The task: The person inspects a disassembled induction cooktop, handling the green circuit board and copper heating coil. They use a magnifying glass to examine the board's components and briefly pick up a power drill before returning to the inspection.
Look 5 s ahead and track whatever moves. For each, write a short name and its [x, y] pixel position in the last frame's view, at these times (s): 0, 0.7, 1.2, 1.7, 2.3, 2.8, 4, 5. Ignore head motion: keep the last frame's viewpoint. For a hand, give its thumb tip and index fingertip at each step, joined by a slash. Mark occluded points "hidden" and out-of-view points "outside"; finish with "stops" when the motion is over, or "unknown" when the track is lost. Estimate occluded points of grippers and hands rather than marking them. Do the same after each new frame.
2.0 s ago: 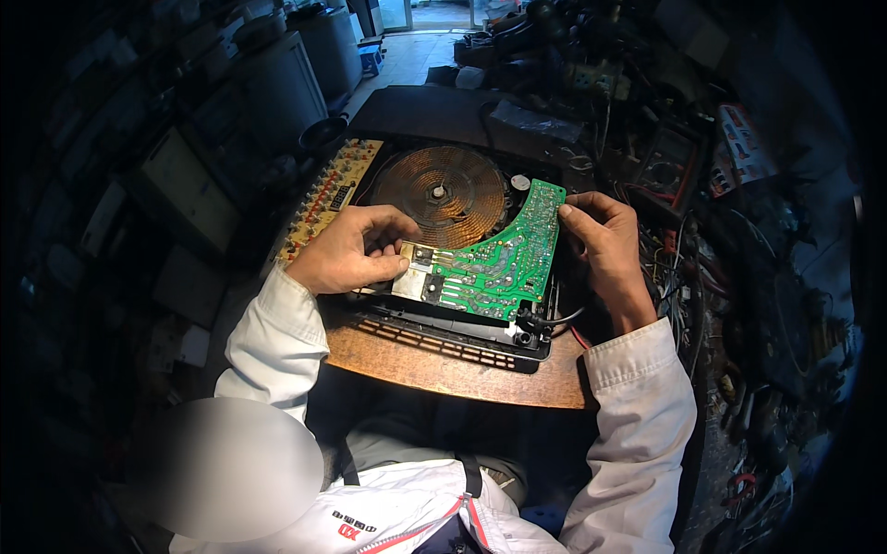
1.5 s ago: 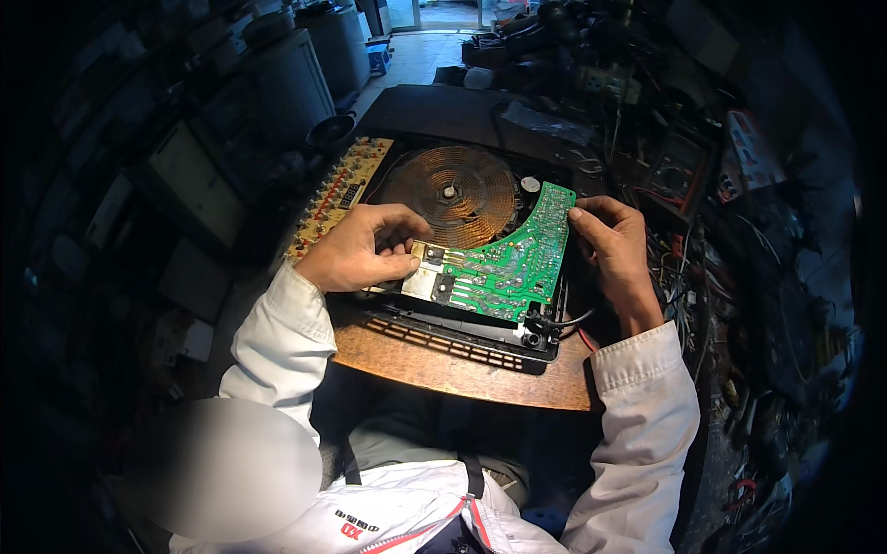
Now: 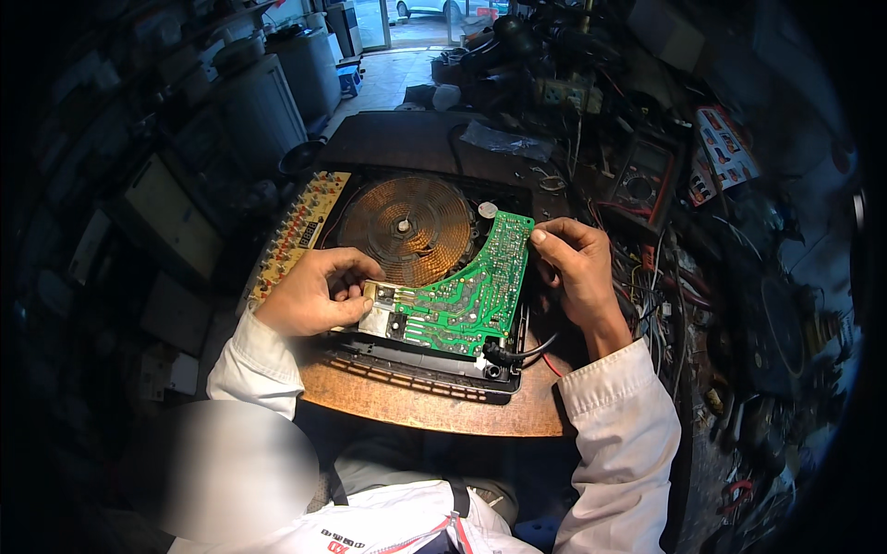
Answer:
green circuit board: [462, 301] [449, 300] [452, 297] [432, 294] stops
left hand: [368, 304]/[379, 281] [369, 255]/[365, 225] [371, 263]/[370, 235] [364, 227]/[365, 203] [371, 236]/[368, 203] stops
right hand: [535, 233]/[528, 238] [541, 259]/[551, 277] [542, 266]/[549, 284] [520, 328]/[527, 326] [534, 319]/[539, 309] stops

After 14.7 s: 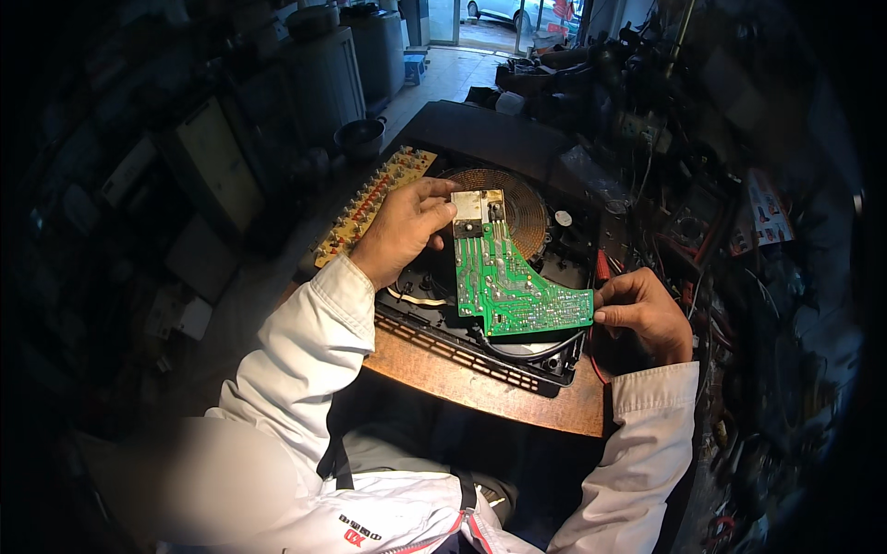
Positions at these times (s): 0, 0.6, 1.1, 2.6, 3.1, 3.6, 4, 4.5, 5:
green circuit board: [506, 284] [510, 281] [517, 264] [524, 239] [522, 239] [526, 278] [517, 287] [512, 292] [514, 294]
left hand: [456, 205]/[458, 191] [450, 206]/[456, 193] [437, 212]/[448, 197] [459, 212]/[461, 189] [464, 216]/[467, 193] [451, 241]/[466, 206] [442, 236]/[459, 203] [452, 240]/[457, 202] [439, 241]/[455, 206]
right hand: [595, 317]/[590, 308] [596, 320]/[592, 310] [610, 268]/[604, 271] [593, 267]/[595, 270] [590, 269]/[591, 274] [588, 271]/[589, 270] [588, 269]/[588, 267] [602, 273]/[591, 272] [605, 279]/[592, 272]

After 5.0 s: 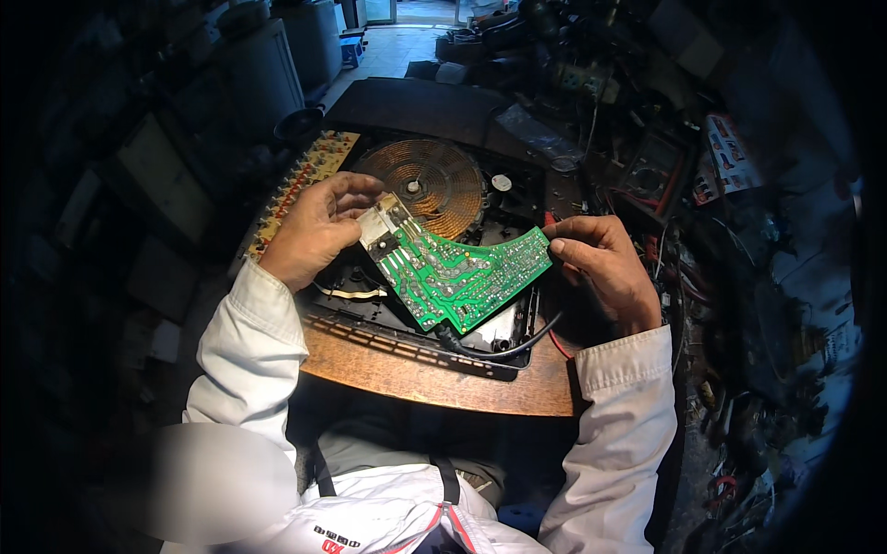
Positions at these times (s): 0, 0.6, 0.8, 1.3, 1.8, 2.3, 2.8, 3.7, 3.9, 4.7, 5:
right hand: [554, 244]/[541, 237] [565, 253]/[551, 244] stops

